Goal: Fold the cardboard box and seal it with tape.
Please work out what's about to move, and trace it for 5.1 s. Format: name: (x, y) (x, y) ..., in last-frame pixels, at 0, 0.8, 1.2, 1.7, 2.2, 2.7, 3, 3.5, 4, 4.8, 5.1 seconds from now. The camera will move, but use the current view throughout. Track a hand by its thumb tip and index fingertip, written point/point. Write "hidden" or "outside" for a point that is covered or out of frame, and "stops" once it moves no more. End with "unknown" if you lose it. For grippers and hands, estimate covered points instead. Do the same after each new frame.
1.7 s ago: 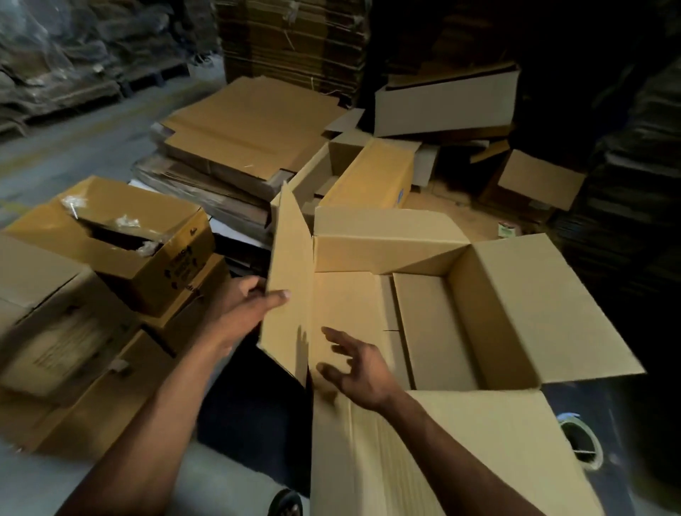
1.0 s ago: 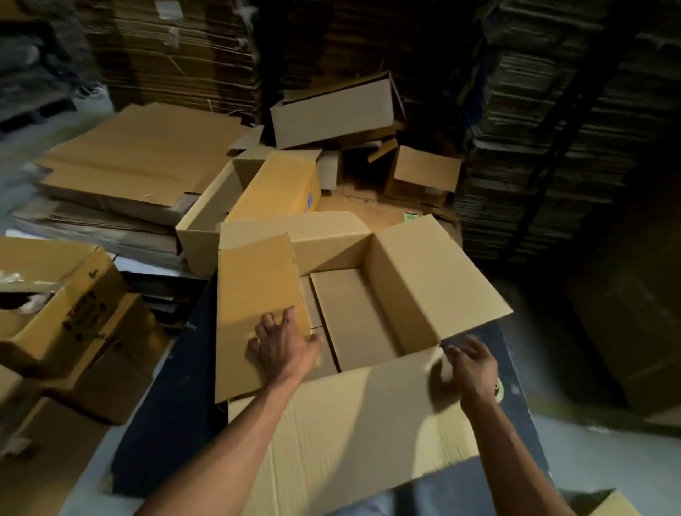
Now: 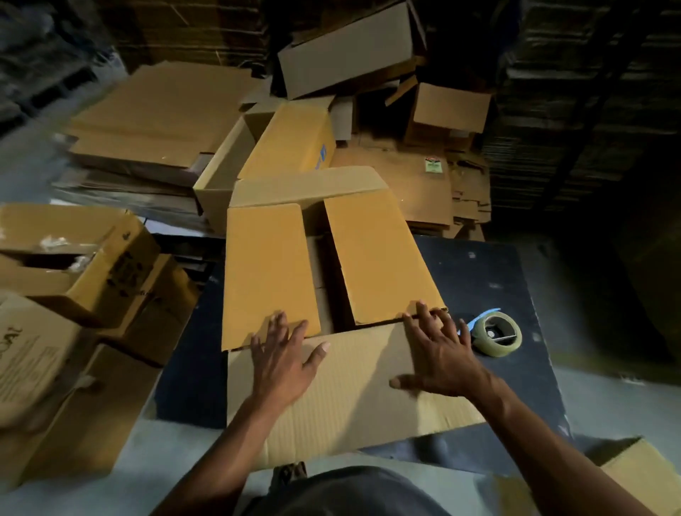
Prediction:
brown cardboard box with barcode: (325, 293) (323, 293) (333, 280) (332, 314) (340, 319) (340, 316) (343, 307) (347, 317) (331, 308) (315, 304) (342, 308)
left hand: (323, 340)/(305, 316) (327, 348)/(310, 332) (394, 350)/(365, 345) (357, 329)/(340, 319) (329, 295)/(321, 290) (206, 204)/(209, 222) (153, 188)/(194, 201) (240, 288)/(241, 279) (250, 299)/(250, 281) (383, 304)/(365, 274) (416, 305)/(393, 276)
right hand: (391, 379)/(407, 307) (447, 433)/(411, 360) (465, 365)/(434, 339) (432, 300)/(442, 305) (321, 304)/(342, 296) (273, 316)/(294, 305) (275, 311)/(291, 301) (282, 317)/(297, 308) (370, 294)/(377, 270) (490, 323)/(474, 299) (496, 318)/(486, 312)

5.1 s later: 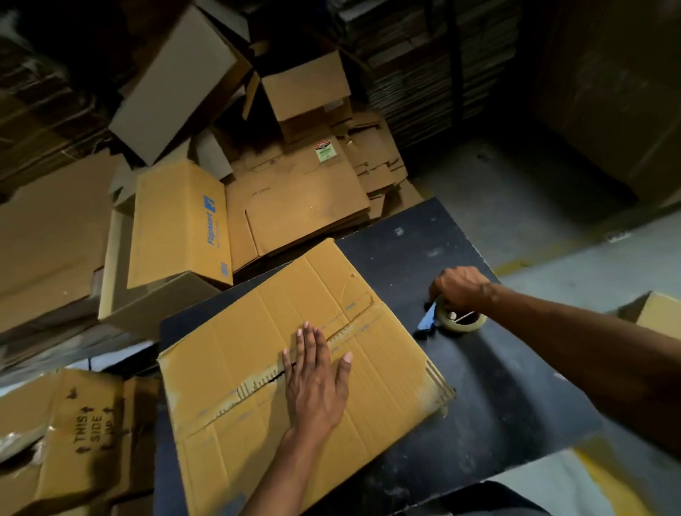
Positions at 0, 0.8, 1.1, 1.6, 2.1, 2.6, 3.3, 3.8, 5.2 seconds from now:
brown cardboard box with barcode: (293, 372) (386, 342) (396, 337) (392, 331) (392, 331) (392, 331) (392, 331) (392, 331) (385, 335)
blue tape dispenser with tape roll: (454, 314) (320, 313) (303, 345) (304, 344) (274, 363) (303, 328) (311, 352) (303, 358) (306, 355)
left hand: (344, 354)/(313, 326) (303, 417)/(270, 385) (295, 411)/(263, 376) (208, 379)/(249, 378) (217, 394)/(238, 389) (187, 407)/(195, 407) (241, 418)/(247, 419) (268, 401)/(271, 401) (288, 410)/(230, 391)
right hand: (443, 299)/(432, 294) (320, 340)/(301, 300) (297, 373)/(281, 336) (301, 372)/(281, 336) (276, 391)/(249, 352) (299, 360)/(271, 312) (309, 366)/(285, 339) (295, 390)/(261, 338) (301, 389)/(273, 358)

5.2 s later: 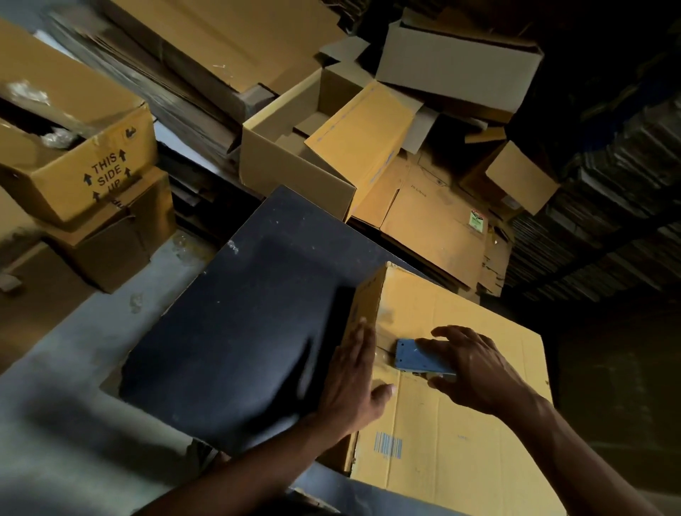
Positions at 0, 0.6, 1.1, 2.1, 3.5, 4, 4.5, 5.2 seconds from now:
brown cardboard box with barcode: (447, 394) (444, 394) (433, 396) (390, 369) (346, 320) (360, 323) (387, 327) (392, 335)
blue tape dispenser with tape roll: (426, 359) (502, 386) (494, 393) (478, 406) (474, 396) (527, 437) (496, 439) (492, 490)
left hand: (398, 384)/(367, 324) (402, 395)/(395, 340) (435, 419)/(421, 367) (394, 390)/(395, 328) (456, 441)/(438, 369) (471, 457)/(448, 365) (469, 465)/(501, 401) (460, 457)/(489, 408)
right hand: (430, 385)/(419, 340) (516, 396)/(490, 364) (506, 403)/(484, 373) (491, 418)/(473, 383) (490, 408)/(476, 381) (536, 451)/(515, 411) (520, 453)/(501, 426) (499, 485)/(482, 460)

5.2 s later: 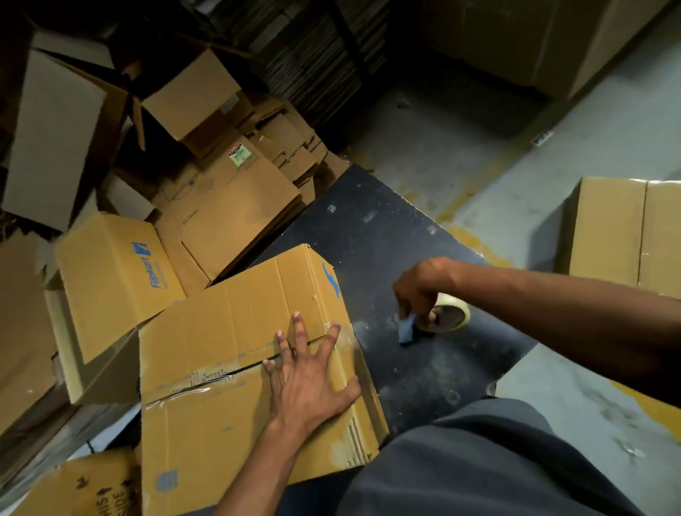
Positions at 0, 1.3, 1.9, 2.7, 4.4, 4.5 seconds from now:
brown cardboard box with barcode: (250, 378) (258, 382) (242, 389) (236, 392) hidden (196, 477)
blue tape dispenser with tape roll: (436, 316) (433, 276) stops
left hand: (358, 380)/(333, 319) (323, 349)/(310, 313) (337, 389)/(303, 330) (279, 411)/(244, 380) unknown
right hand: (426, 317)/(409, 312) (358, 321)/(363, 310) (309, 316)/(338, 282) (295, 328)/(326, 302) unknown

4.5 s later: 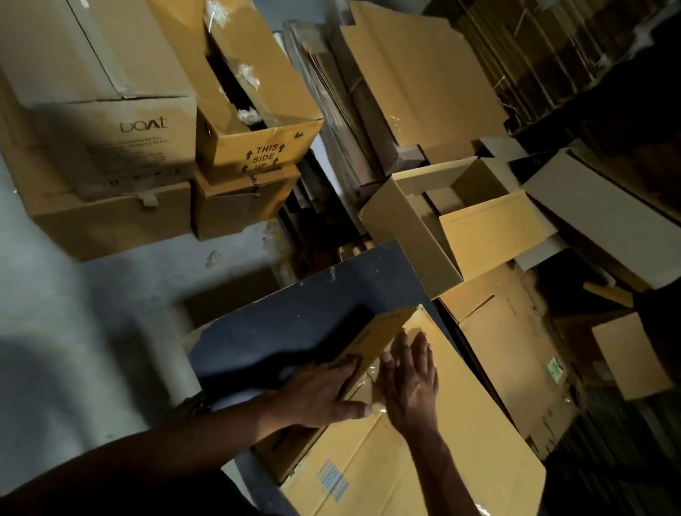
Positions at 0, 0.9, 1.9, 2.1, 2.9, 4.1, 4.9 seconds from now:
brown cardboard box with barcode: (404, 431) (443, 430) (479, 468) (483, 473) stops
left hand: (373, 409)/(367, 361) outside/(460, 484) outside outside outside (362, 484)/(356, 502) (352, 474)/(343, 485)
right hand: (391, 356)/(408, 328) (529, 500)/(557, 475) outside outside outside outside outside

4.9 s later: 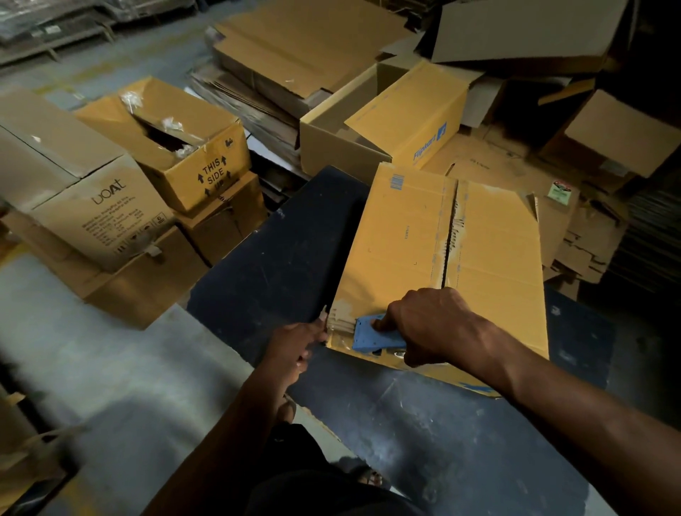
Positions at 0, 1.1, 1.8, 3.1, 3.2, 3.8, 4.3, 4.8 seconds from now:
brown cardboard box with barcode: (447, 271) (448, 270) (440, 268) (437, 269) (439, 268) (449, 274) (476, 271) (490, 279)
blue tape dispenser with tape roll: (381, 335) (453, 352) (493, 365) (613, 409) (640, 418) (650, 440) (610, 433) (613, 489)
left hand: (321, 321)/(322, 334) (353, 338)/(362, 314) (332, 309)/(342, 290) (467, 414)/(479, 363) (466, 414)/(481, 364) (484, 414)/(487, 360) (529, 423)/(516, 375) (555, 436)/(520, 391)
right hand: (403, 343)/(374, 308) (474, 359)/(437, 328) (501, 391)/(469, 347) (601, 431)/(545, 369) (625, 439)/(563, 373) (632, 457)/(581, 399) (567, 417)/(555, 394) (582, 462)/(545, 437)

